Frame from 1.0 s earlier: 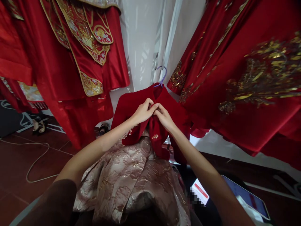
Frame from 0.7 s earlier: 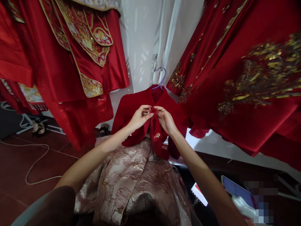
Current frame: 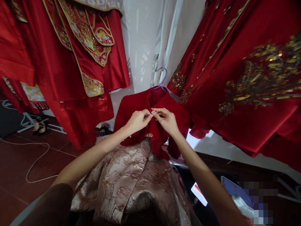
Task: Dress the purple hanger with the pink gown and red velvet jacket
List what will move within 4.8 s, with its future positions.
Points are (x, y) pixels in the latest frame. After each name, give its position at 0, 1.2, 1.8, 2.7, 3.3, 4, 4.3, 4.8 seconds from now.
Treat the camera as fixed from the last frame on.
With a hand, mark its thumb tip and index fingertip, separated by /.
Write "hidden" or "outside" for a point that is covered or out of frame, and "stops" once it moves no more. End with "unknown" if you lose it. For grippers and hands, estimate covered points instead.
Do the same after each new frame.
left hand: (153, 117)/(153, 117) (152, 120)/(152, 119) (152, 123)/(154, 121) (137, 121)/(136, 119) (138, 124)/(139, 123) (137, 121)/(140, 121) stops
right hand: (154, 114)/(152, 110) (154, 112)/(156, 108) (152, 112)/(154, 114) (162, 124)/(164, 118) (168, 131)/(171, 128) (138, 125)/(139, 122) (139, 122)/(141, 122) (140, 121)/(142, 121)

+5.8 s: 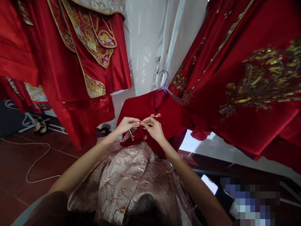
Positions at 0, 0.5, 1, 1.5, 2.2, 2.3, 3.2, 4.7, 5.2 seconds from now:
left hand: (141, 125)/(141, 122) (141, 124)/(141, 122) (141, 125)/(140, 122) (141, 126)/(142, 123) (138, 124)/(142, 123) (138, 124)/(142, 123) (141, 125)/(142, 124) (136, 137)/(132, 131) (135, 140)/(133, 138)
right hand: (142, 123)/(143, 123) (142, 123)/(143, 123) (141, 125)/(143, 123) (142, 125)/(140, 121) (141, 125)/(139, 123) (142, 125)/(139, 122) (143, 124)/(142, 123) (144, 135)/(146, 133) (146, 143)/(147, 142)

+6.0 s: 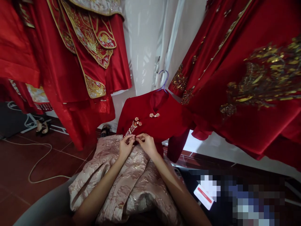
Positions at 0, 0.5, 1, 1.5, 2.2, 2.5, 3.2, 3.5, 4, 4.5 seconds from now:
left hand: (134, 139)/(135, 137) (136, 140)/(136, 137) (136, 142)/(137, 138) (136, 142)/(137, 139) (137, 142)/(135, 138) (137, 142)/(136, 139) (137, 142)/(136, 141) (142, 137)/(141, 141) (142, 119)/(144, 123) (144, 121)/(147, 122)
right hand: (137, 139)/(136, 138) (139, 138)/(138, 137) (139, 139)/(138, 137) (138, 139)/(138, 138) (138, 140)/(137, 138) (143, 138)/(144, 136) (139, 142)/(139, 140) (142, 144)/(144, 141) (145, 142)/(150, 141) (146, 145)/(152, 143)

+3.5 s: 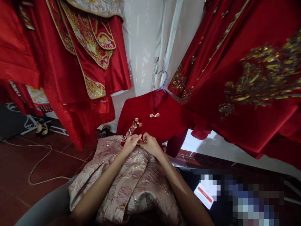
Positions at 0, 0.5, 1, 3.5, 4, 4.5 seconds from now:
left hand: (141, 137)/(141, 141) (141, 119)/(144, 123) (144, 121)/(146, 122) (160, 116)/(160, 114) (156, 114)/(156, 113) (156, 117)/(157, 119)
right hand: (142, 144)/(144, 141) (145, 142)/(150, 141) (146, 145)/(151, 143) (146, 148)/(151, 145) (145, 148)/(150, 146) (147, 151)/(152, 147)

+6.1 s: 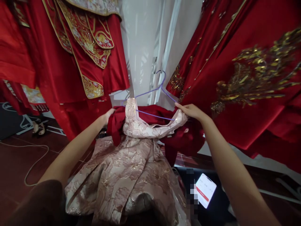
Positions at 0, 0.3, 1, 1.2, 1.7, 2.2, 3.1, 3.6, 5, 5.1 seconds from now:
red velvet jacket: (150, 116) (142, 121) (119, 136) stops
right hand: (176, 105)/(183, 114) (179, 105)/(181, 110) (181, 106)/(181, 106) (186, 106)/(186, 107) (188, 115)/(188, 116) (184, 123)/(184, 124) (196, 121)/(195, 123) (178, 101)/(178, 103) stops

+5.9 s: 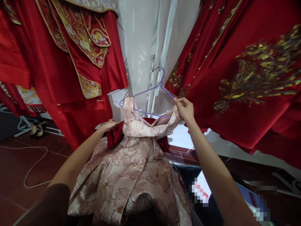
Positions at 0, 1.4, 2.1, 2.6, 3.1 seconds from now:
red velvet jacket: (116, 134) (133, 112) (131, 114) (131, 113) (146, 109)
left hand: (120, 123)/(118, 123) (146, 89)/(145, 88) (144, 96)/(142, 100) (140, 95)/(139, 97) (140, 96)/(137, 99)
right hand: (176, 99)/(175, 103) (175, 100)/(174, 104) (165, 101)/(167, 103) unknown

